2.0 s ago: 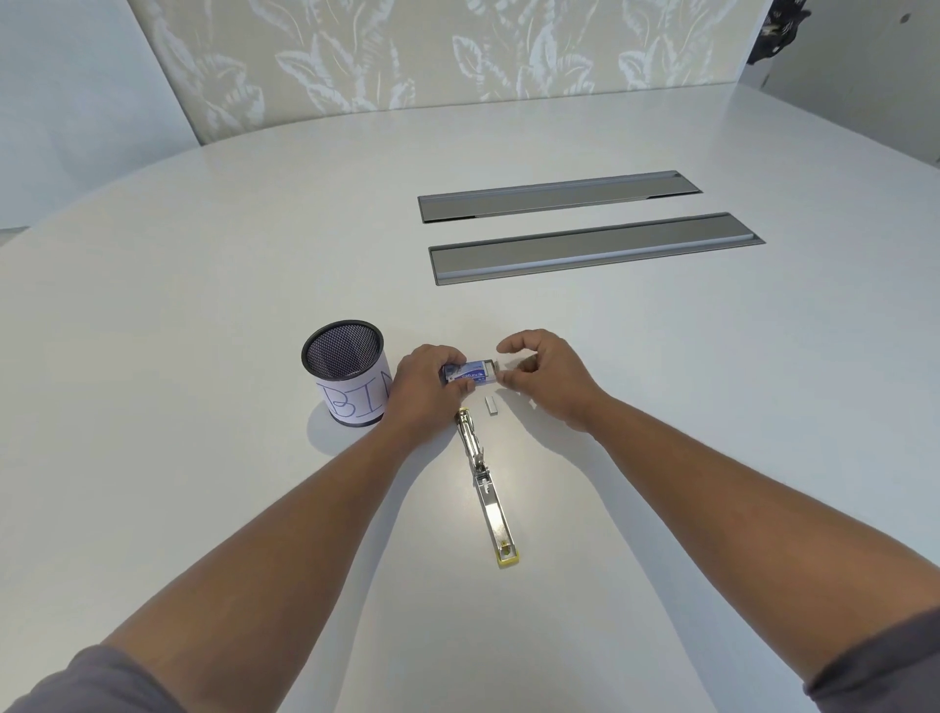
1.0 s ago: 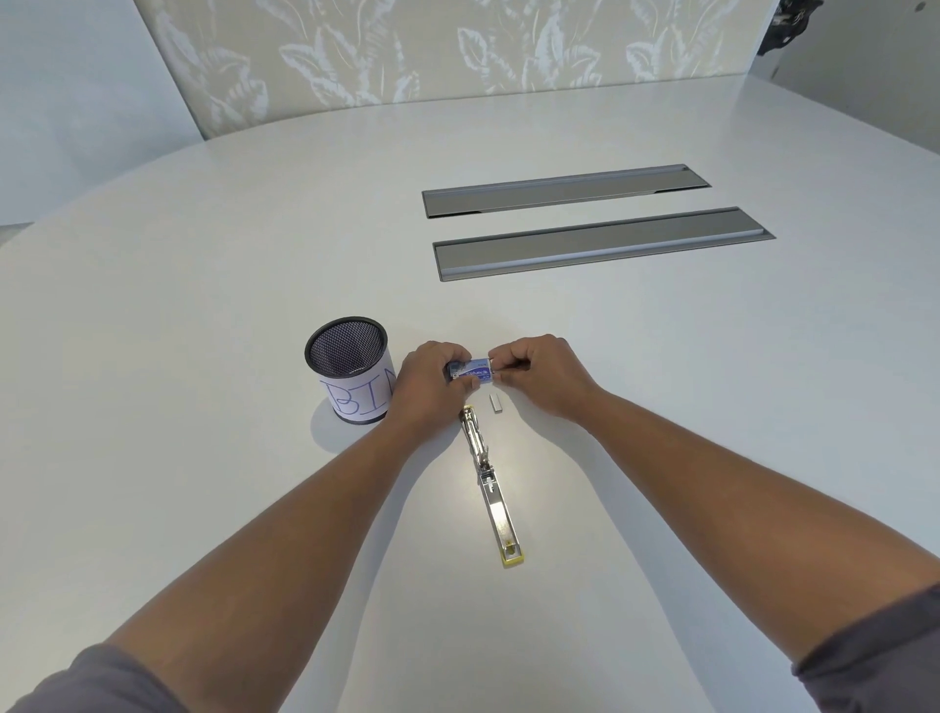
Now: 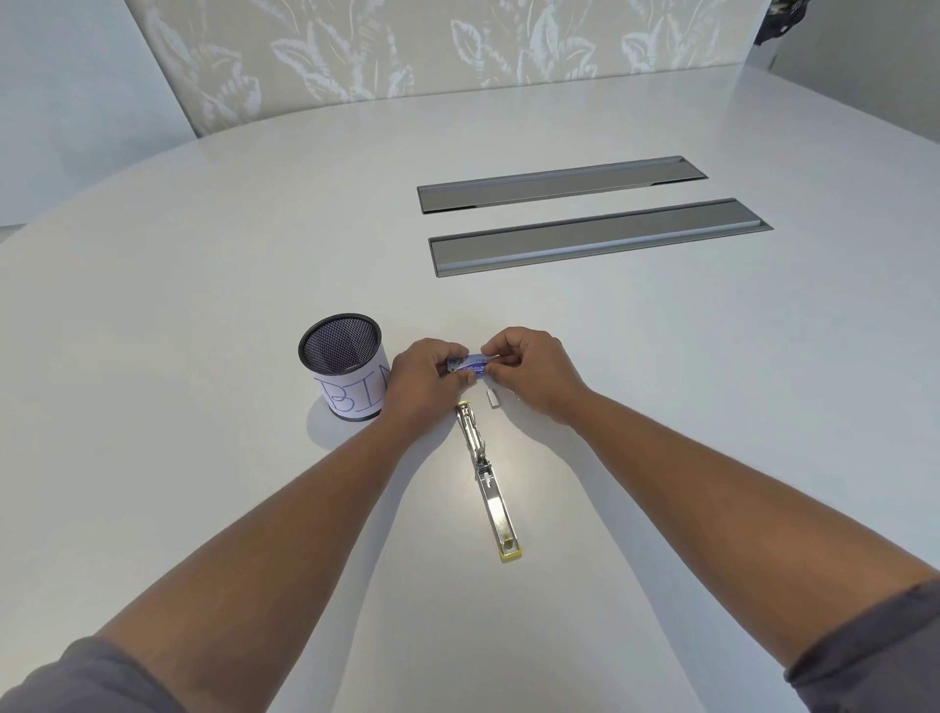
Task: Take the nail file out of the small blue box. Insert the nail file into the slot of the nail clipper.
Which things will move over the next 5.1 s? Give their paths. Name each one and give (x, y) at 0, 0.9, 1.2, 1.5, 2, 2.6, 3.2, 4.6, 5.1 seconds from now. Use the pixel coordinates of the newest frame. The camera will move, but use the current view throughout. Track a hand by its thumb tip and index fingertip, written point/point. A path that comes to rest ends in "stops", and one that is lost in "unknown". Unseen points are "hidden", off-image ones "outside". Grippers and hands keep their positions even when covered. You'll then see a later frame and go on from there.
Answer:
left hand: (473, 374)/(466, 355) (471, 376)/(463, 347) (452, 380)/(454, 355) (443, 402)/(453, 373) (440, 410)/(444, 386) (473, 399)/(476, 387) (461, 411)/(460, 396) (469, 421)/(476, 423) (477, 434)/(483, 435)
right hand: (496, 371)/(488, 359) (501, 377)/(496, 369) (499, 398)/(493, 385) (499, 416)/(491, 398) (493, 416)/(494, 404) (475, 411)/(472, 386) (483, 451)/(484, 429) (495, 461)/(488, 449) (495, 462)/(488, 452)

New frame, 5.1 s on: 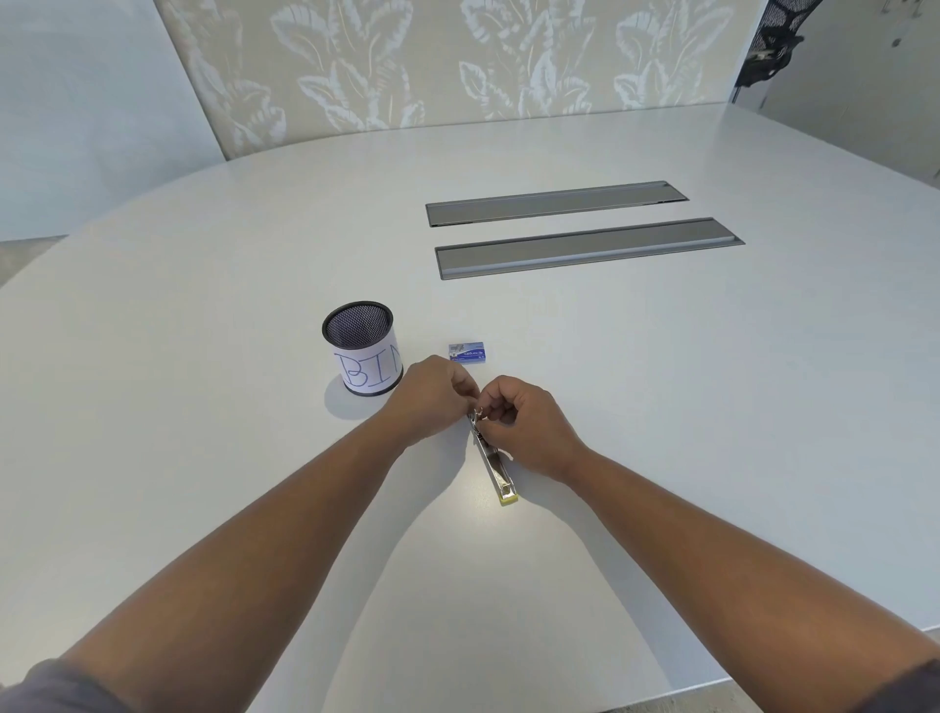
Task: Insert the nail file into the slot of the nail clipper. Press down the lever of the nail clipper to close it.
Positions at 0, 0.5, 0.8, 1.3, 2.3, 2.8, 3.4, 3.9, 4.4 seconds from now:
metal stapler with yellow tips (nail clipper): (486, 447) (484, 442) (484, 442) (483, 441) (484, 444) (482, 436) (484, 422) (470, 409) (446, 396)
left hand: (473, 406)/(479, 405) (473, 416)/(458, 381) (463, 409)/(463, 385) (456, 397)/(461, 385) (460, 400)/(464, 388) (455, 396)/(465, 388) (461, 386)/(444, 376) (456, 379)/(454, 375) (436, 370)/(429, 362)
right hand: (488, 428)/(482, 417) (488, 429)/(483, 416) (488, 429)/(482, 417) (488, 428)/(482, 418) (475, 407)/(465, 408) (469, 417)/(476, 428) (476, 423)/(475, 373) (469, 418)/(466, 365) (478, 402)/(476, 384)

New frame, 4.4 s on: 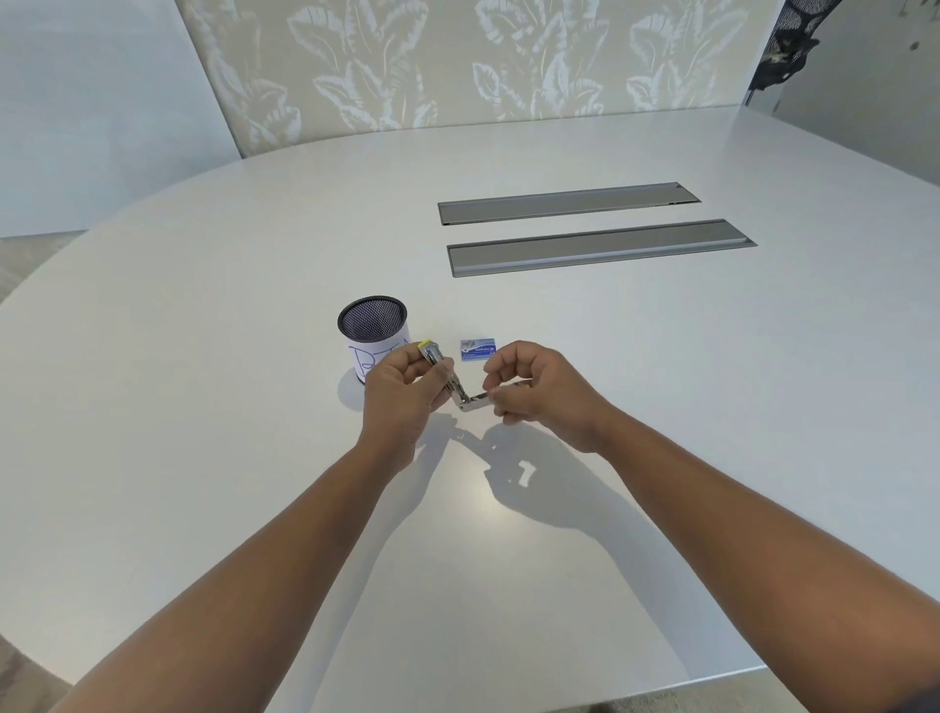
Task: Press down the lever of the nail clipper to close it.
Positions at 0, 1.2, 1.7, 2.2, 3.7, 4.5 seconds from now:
metal stapler with yellow tips (nail clipper): (458, 390) (481, 415) (479, 415) (478, 415) (490, 403) (499, 396)
left hand: (449, 363)/(442, 356) (461, 362)/(458, 398) (457, 383)/(453, 410) (464, 371)/(451, 414) (482, 401)/(482, 389) (519, 416)/(479, 398)
right hand: (491, 396)/(488, 378) (458, 421)/(465, 406) (464, 414)/(490, 417) (458, 417)/(493, 419) (480, 357)/(465, 392) (494, 349)/(475, 392)

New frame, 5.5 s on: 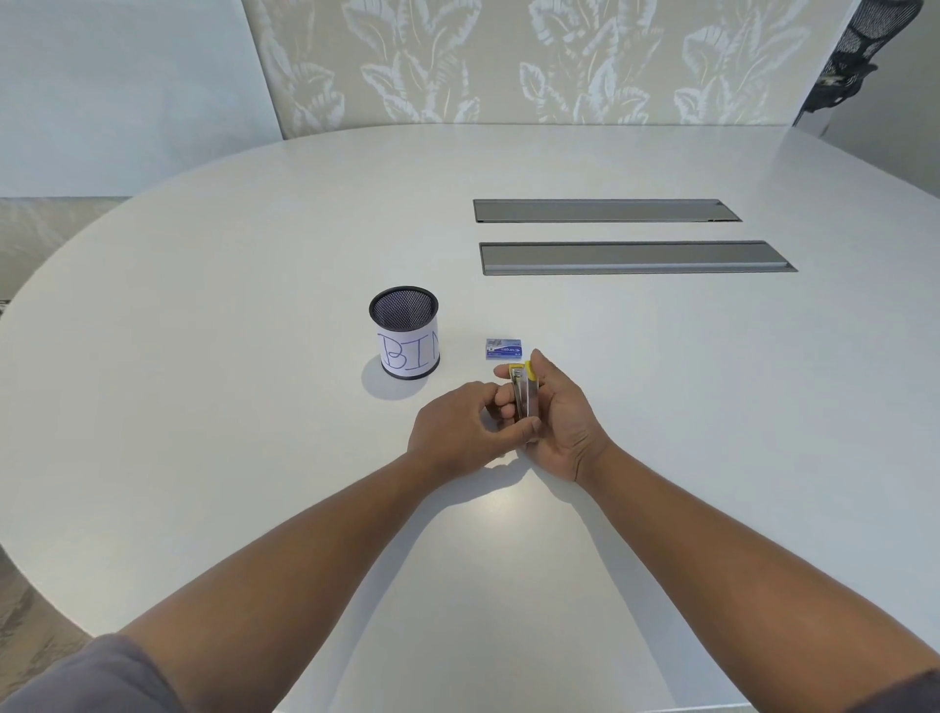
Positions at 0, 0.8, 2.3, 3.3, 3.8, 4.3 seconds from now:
metal stapler with yellow tips (nail clipper): (526, 400) (525, 400) (503, 407) stops
left hand: (533, 421)/(497, 418) (532, 418)/(502, 417) (481, 422)/(482, 391) stops
right hand: (526, 356)/(497, 377) (527, 352)/(497, 382) (510, 422)/(495, 396) (515, 422)/(507, 401) stops

